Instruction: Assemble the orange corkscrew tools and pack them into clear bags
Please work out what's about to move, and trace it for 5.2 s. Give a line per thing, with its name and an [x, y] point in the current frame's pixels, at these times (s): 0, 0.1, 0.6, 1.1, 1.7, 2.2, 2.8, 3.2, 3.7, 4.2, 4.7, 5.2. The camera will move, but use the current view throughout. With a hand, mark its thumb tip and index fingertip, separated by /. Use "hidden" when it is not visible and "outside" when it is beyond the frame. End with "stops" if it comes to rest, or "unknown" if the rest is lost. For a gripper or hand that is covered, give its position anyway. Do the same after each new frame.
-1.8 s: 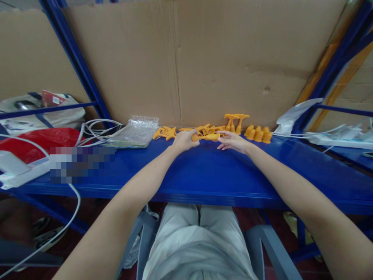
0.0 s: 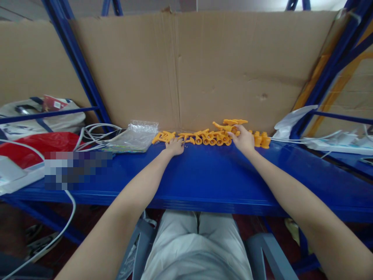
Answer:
orange corkscrew with sleeve: [228, 129] [224, 132] [220, 136] stops
orange T-handle corkscrew: [177, 139] [177, 139] [177, 139] [182, 144] [194, 148] stops
orange corkscrew sleeve: [266, 142] [266, 142] [266, 142] [266, 142] [266, 142] [266, 142] [266, 142] [266, 142] [264, 143] [247, 149] [228, 148] [224, 145]
left hand: [183, 145]/[183, 139] [183, 146]/[184, 142] [183, 145]/[184, 142] [180, 145]/[183, 144] [192, 150]/[195, 151] [195, 151]/[196, 152] [195, 151]/[197, 151] [194, 151]/[197, 152] [194, 151]/[197, 152] [194, 151]/[197, 152] [195, 151]/[194, 148] [192, 151]/[190, 153]
right hand: [228, 131]/[232, 126] [225, 134]/[227, 128] [220, 141]/[217, 132] [219, 142]/[217, 132] [219, 143]/[217, 131] [220, 141]/[219, 127] [218, 143]/[216, 130] [243, 133]/[248, 122] [258, 141]/[266, 138] [243, 145]/[243, 142] [225, 154]/[226, 151] [220, 150]/[224, 148]

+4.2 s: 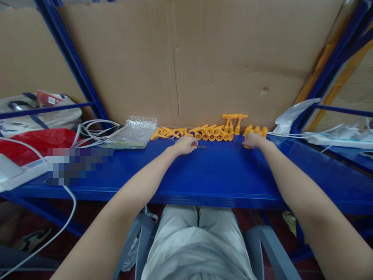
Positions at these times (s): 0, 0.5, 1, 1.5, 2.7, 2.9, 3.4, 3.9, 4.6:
orange corkscrew sleeve: [247, 145] [227, 143] [223, 140] [225, 142] [217, 144] [217, 142] [214, 141] stops
left hand: [194, 147]/[196, 148] [195, 146]/[193, 144] [191, 147]/[189, 149] [193, 146]/[190, 147] [193, 147]/[190, 148] [193, 147]/[189, 149] [197, 145]/[197, 140] stops
right hand: [243, 141]/[242, 138] [225, 149]/[225, 146] [220, 146]/[224, 143] [222, 148]/[224, 144] [220, 147]/[216, 142] [220, 146]/[216, 141] [216, 144]/[211, 139] stops

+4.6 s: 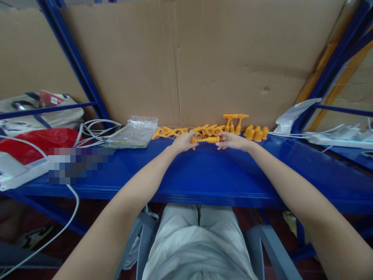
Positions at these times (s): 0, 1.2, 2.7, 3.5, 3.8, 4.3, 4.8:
right hand: [215, 143]/[212, 137] [214, 143]/[213, 137] [213, 136]/[216, 138] [217, 129]/[216, 143] [215, 136]/[214, 139] stops

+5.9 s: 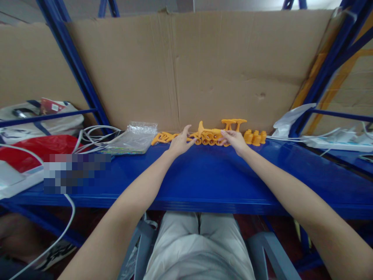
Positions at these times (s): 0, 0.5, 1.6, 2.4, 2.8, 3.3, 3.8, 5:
orange T-handle corkscrew: [205, 131] [220, 131] [216, 131] [216, 131] [216, 131] [216, 131] [216, 131] hidden
orange corkscrew sleeve: [220, 135] [231, 136] [225, 139] [224, 139] [224, 139] [224, 139] [224, 139] hidden
orange T-handle corkscrew: [184, 137] [184, 137] [184, 137] [184, 138] [183, 138] [199, 145] [201, 150] [194, 148]
left hand: [194, 139]/[190, 126] [183, 146]/[184, 140] [183, 146]/[187, 143] [181, 141]/[183, 139] [179, 132]/[182, 133] [199, 147]/[203, 149] [207, 158]/[208, 155] [188, 148]/[193, 144]
right hand: [218, 130]/[218, 133] [226, 136]/[228, 129] [223, 142]/[224, 131] [224, 145]/[221, 136] [223, 146]/[221, 136] [225, 143]/[222, 136] [226, 142]/[222, 137] [252, 140]/[256, 134]

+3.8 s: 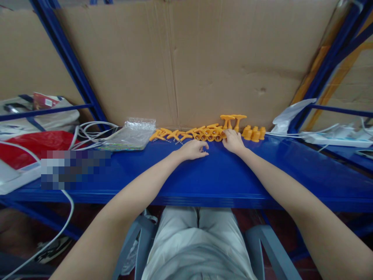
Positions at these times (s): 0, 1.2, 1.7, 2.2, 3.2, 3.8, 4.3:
orange corkscrew sleeve: [255, 135] [255, 135] [253, 136] [241, 139] [212, 144] stops
left hand: [206, 154]/[207, 151] [187, 144]/[192, 140] [196, 150]/[197, 150] [194, 149]/[196, 148] [194, 147]/[195, 144] [195, 145]/[194, 138] [195, 146]/[195, 137]
right hand: [225, 138]/[221, 133] [251, 136]/[255, 130] [245, 136]/[252, 131] unknown

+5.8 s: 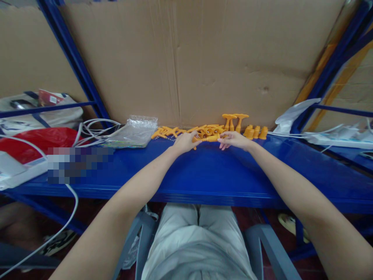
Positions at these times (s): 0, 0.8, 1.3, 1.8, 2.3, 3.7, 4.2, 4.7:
orange T-handle corkscrew: [199, 139] [198, 135] [199, 135] [202, 137] [202, 136] [205, 138] [204, 140] [207, 141]
left hand: [200, 141]/[197, 137] [200, 137]/[196, 133] [203, 137]/[197, 134] [207, 139]/[202, 135] [205, 138]/[201, 134] [211, 141]/[206, 137] [210, 141]/[203, 139] [211, 144]/[209, 139]
right hand: [215, 140]/[216, 139] [214, 135]/[216, 138] [216, 133]/[220, 135] [223, 130]/[224, 137] [220, 128]/[221, 138] [219, 140]/[221, 140] [217, 140]/[218, 139] [217, 144]/[216, 144]

